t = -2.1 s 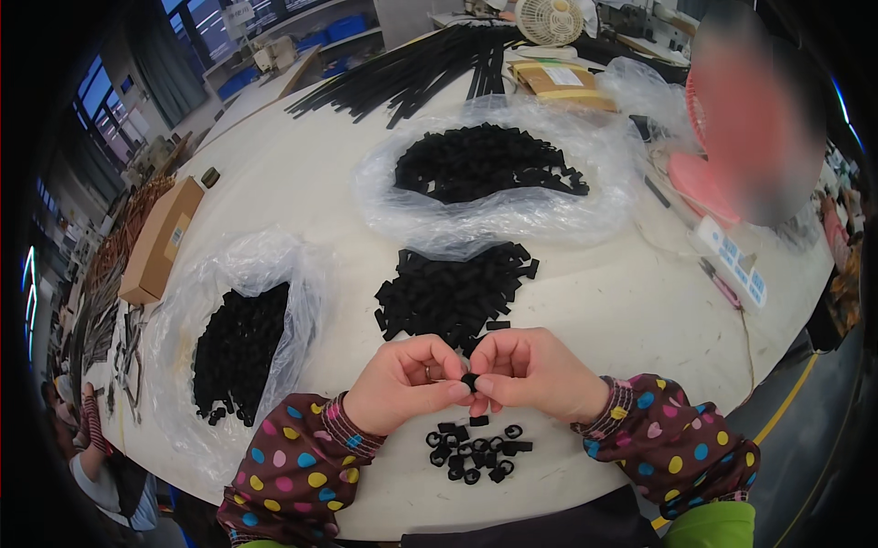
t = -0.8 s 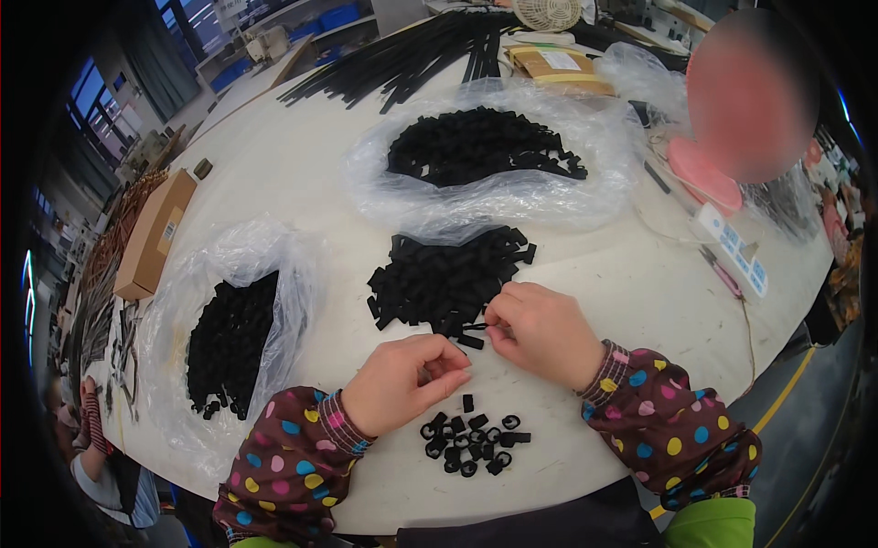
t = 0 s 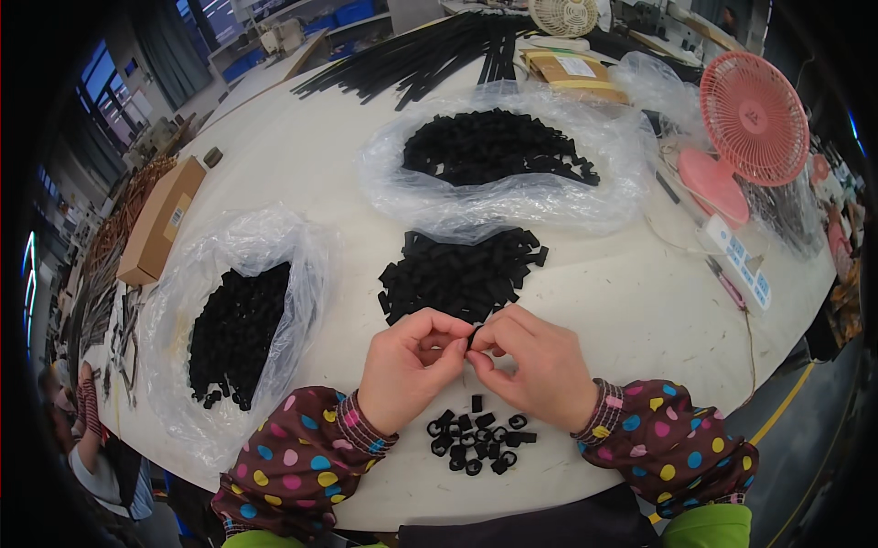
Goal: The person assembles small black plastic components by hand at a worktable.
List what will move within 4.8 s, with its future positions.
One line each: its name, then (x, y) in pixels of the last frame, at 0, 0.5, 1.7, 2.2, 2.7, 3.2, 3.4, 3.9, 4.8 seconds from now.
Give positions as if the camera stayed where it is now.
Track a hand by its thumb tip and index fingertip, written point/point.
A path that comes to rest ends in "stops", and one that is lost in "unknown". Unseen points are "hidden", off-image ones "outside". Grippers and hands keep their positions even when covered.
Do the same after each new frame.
small black loop: (471, 338) (471, 347) (472, 363) (480, 359) (474, 359) (476, 356) (479, 364) (477, 366) (465, 381)
left hand: (464, 348)/(466, 330) (456, 351)/(453, 332) (463, 348)/(470, 350) (471, 373)/(470, 360) (459, 369)/(455, 357) (461, 368)/(462, 353) (462, 377)/(462, 365) (472, 377)/(464, 366) (468, 404)/(465, 389)
right hand: (479, 354)/(491, 349) (481, 348)/(484, 344) (484, 366)/(486, 374) (488, 366)/(500, 355) (487, 372)/(487, 358) (486, 359)/(480, 351) (487, 369)/(485, 362) (481, 377)/(491, 365) (488, 346)/(499, 336)

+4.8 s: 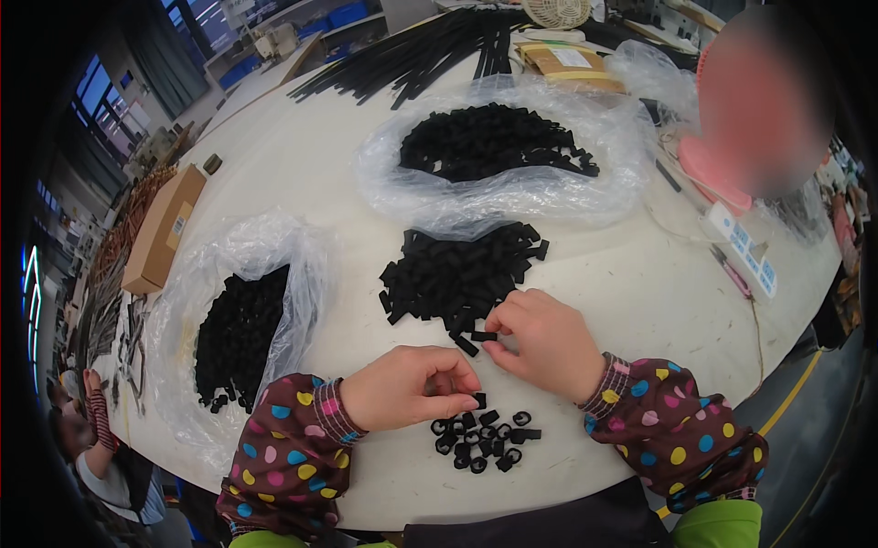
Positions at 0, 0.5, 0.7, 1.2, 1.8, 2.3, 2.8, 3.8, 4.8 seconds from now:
small black loop: (483, 336) (471, 332) (475, 334) (468, 348) (478, 361) (485, 350) (480, 361) (464, 361) (467, 369)
left hand: (471, 401)/(467, 387) (459, 346)/(462, 329) (458, 346)/(468, 328) (451, 354)/(448, 343) (461, 350)/(476, 353) (478, 368)/(474, 348) (468, 376)/(465, 358) (459, 354)/(448, 338) (460, 369)/(460, 366)
right hand: (490, 343)/(500, 332) (480, 342)/(475, 335) (485, 341)/(477, 335) (479, 356)/(476, 347) (488, 365)/(491, 368) (489, 356)/(506, 349) (488, 368)/(489, 354) (470, 390)/(478, 382) (477, 388)/(486, 382)

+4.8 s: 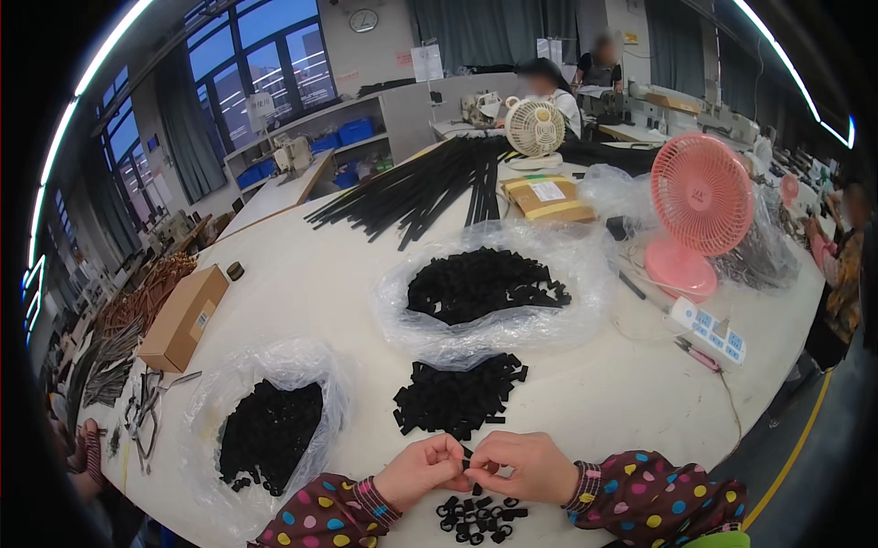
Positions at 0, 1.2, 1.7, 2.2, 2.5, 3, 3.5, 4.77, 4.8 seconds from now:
small black loop: (466, 463) hidden (497, 478) hidden hidden hidden hidden hidden hidden
left hand: (461, 464)/(460, 462) (442, 470)/(449, 463) (456, 465)/(454, 466) (467, 443)/(468, 435) (463, 442)/(468, 437) (462, 449)/(463, 435) (463, 458)/(463, 447) (466, 449)/(467, 439) (466, 449)/(466, 439)
right hand: (474, 474)/(480, 470) (487, 428)/(496, 418) (488, 418)/(493, 404) (481, 444)/(487, 441) (474, 449)/(483, 448) (476, 443)/(480, 434) (474, 457)/(480, 447) stops

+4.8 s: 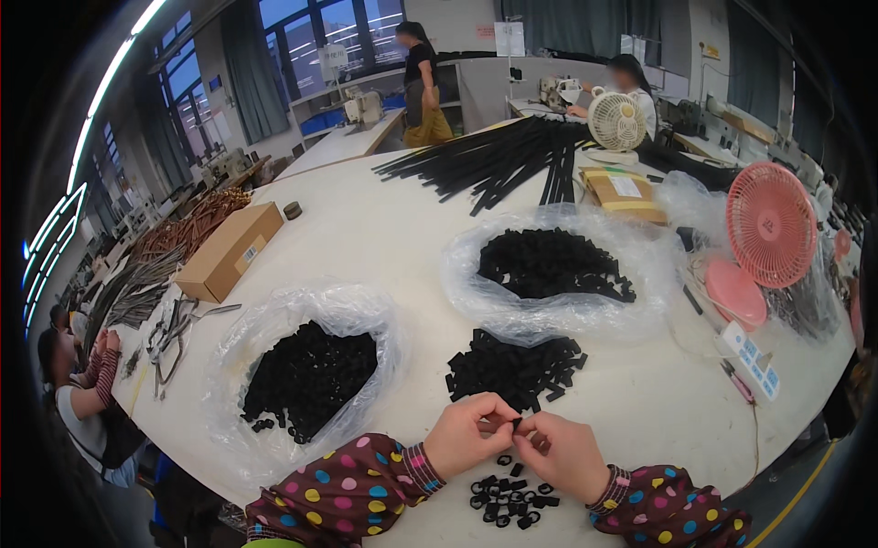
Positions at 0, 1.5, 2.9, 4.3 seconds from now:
small black loop: (516, 423) (491, 430) (487, 436) (492, 418)
left hand: (510, 428)/(512, 417) (490, 436)/(484, 423) (492, 435)/(479, 421) (496, 426)/(485, 417)
right hand: (518, 442)/(522, 433) (502, 441)/(508, 440) (507, 448)/(514, 442) (509, 426)/(514, 429)

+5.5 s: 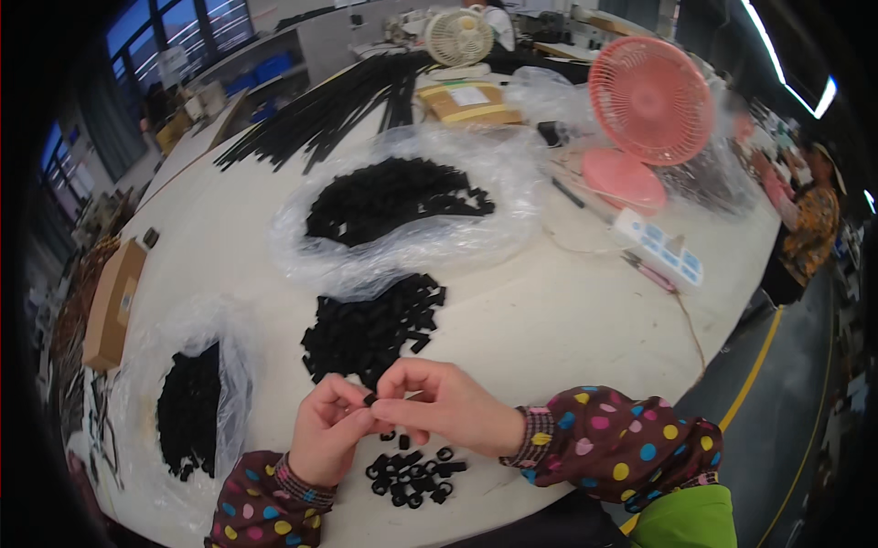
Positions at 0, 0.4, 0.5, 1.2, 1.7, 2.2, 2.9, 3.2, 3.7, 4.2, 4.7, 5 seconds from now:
small black loop: (370, 400) (373, 408) (373, 406) (425, 420) (425, 437) stops
small black loop: hidden hidden hidden hidden hidden (364, 403) (364, 403) (364, 401) (367, 409) (374, 414) (387, 428) (395, 435)
left hand: (369, 412)/(358, 403) (375, 413)/(366, 399) (372, 409)/(371, 393) (399, 454)/(407, 444) (357, 415)/(355, 410) (361, 406)/(347, 398) (358, 409)/(350, 390) (360, 404)/(345, 382) (361, 413)/(355, 394) (362, 416)/(371, 410) (389, 439)/(379, 427) (397, 446)/(387, 429)
right hand: (379, 407)/(383, 407) (388, 425)/(395, 411) (389, 420)/(395, 405) (433, 427)/(433, 410) (395, 407)/(404, 402) (380, 408)/(386, 399) (371, 416)/(374, 398) (377, 417)/(375, 395) (384, 421)/(383, 410) (385, 416)/(386, 412) (390, 426)/(391, 425) (404, 440)/(406, 435)

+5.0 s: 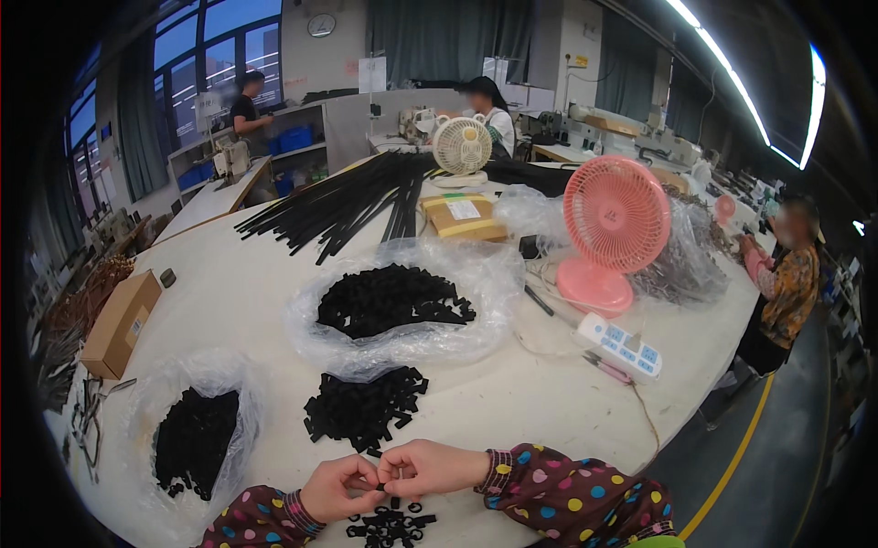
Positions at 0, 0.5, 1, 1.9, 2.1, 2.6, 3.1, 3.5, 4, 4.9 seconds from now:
small black loop: (380, 486) (380, 485) (390, 437) (387, 458) (386, 460) (380, 453) (384, 458) (382, 455) (380, 446) (375, 441)
left hand: (380, 496)/(373, 482) (369, 483)/(372, 481) (390, 452)/(382, 440) (382, 465)/(377, 453) (383, 465)/(378, 454) (367, 458)/(368, 450) (377, 461)/(370, 453) (378, 461)/(371, 453) (375, 460)/(371, 449) (371, 445)/(371, 432)
right hand: (387, 489)/(389, 487) (388, 485)/(386, 484) (397, 442)/(404, 434) (396, 458)/(401, 455) (396, 465)/(401, 461) (385, 450)/(384, 454) (393, 465)/(400, 456) (392, 460)/(396, 452) (387, 446)/(388, 449) (384, 450)/(389, 444)

